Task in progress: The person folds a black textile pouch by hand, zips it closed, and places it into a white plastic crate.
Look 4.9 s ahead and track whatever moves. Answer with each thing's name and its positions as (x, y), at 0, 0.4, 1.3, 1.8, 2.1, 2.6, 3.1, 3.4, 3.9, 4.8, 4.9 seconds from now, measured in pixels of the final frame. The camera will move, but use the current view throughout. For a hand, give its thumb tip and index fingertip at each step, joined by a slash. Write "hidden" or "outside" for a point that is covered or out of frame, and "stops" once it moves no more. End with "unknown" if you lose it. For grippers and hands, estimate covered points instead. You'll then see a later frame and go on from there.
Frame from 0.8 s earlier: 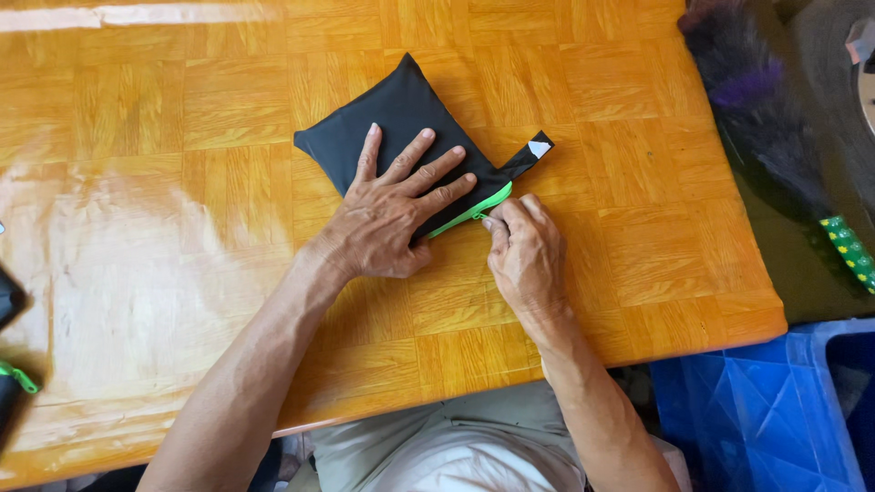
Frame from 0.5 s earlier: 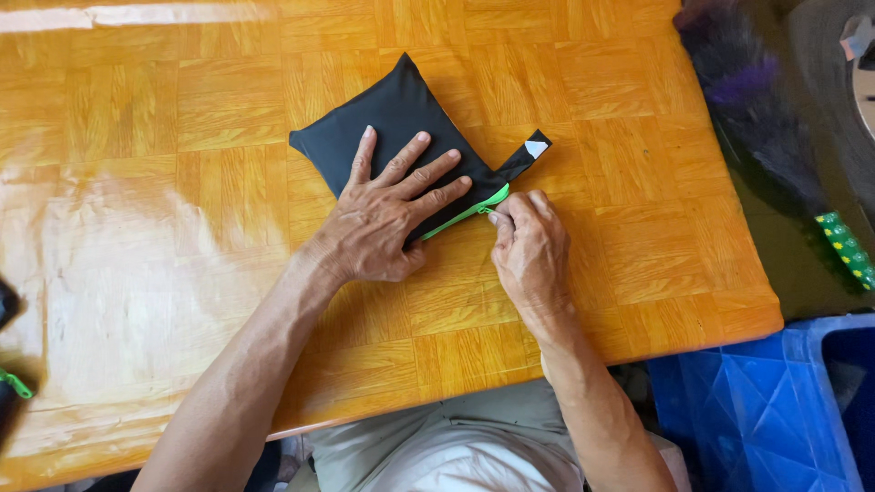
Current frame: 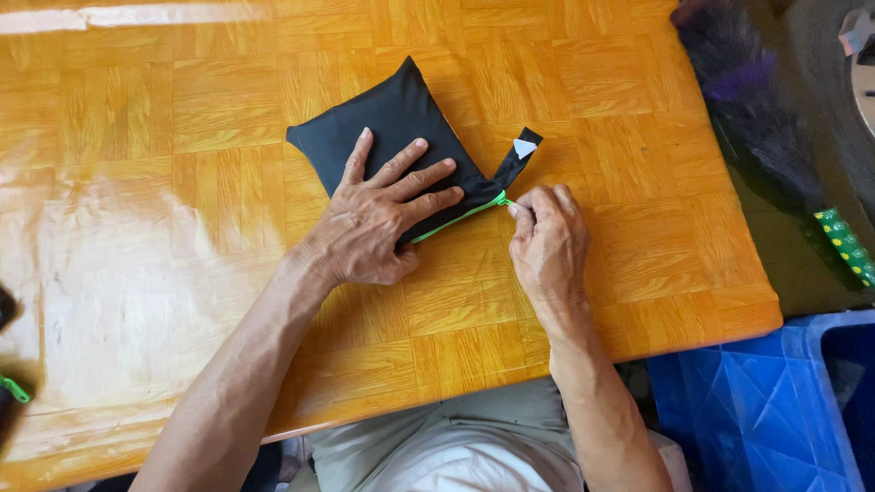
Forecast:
black pouch with green zipper: (395, 156) (397, 159) (417, 194) (422, 193) (357, 195) (406, 189) (416, 205) (435, 197) (427, 188) (421, 187) (415, 195)
left hand: (400, 253)/(460, 194) (433, 236)/(451, 186) (367, 110)/(375, 140) (345, 118)/(364, 125) (296, 115)/(326, 117) (272, 96)/(359, 110) (370, 128)/(372, 153) (370, 155)/(312, 77) (454, 244)/(414, 130) (436, 257)/(404, 130) (415, 237)/(397, 132)
right hand: (517, 204)/(522, 214) (537, 174)/(543, 168) (442, 85)/(415, 125) (474, 83)/(398, 109) (395, 177)/(388, 114) (408, 154)/(423, 125) (434, 105)/(436, 142) (461, 100)/(492, 84) (409, 147)/(429, 108) (411, 151)/(444, 101) (450, 122)/(477, 112)

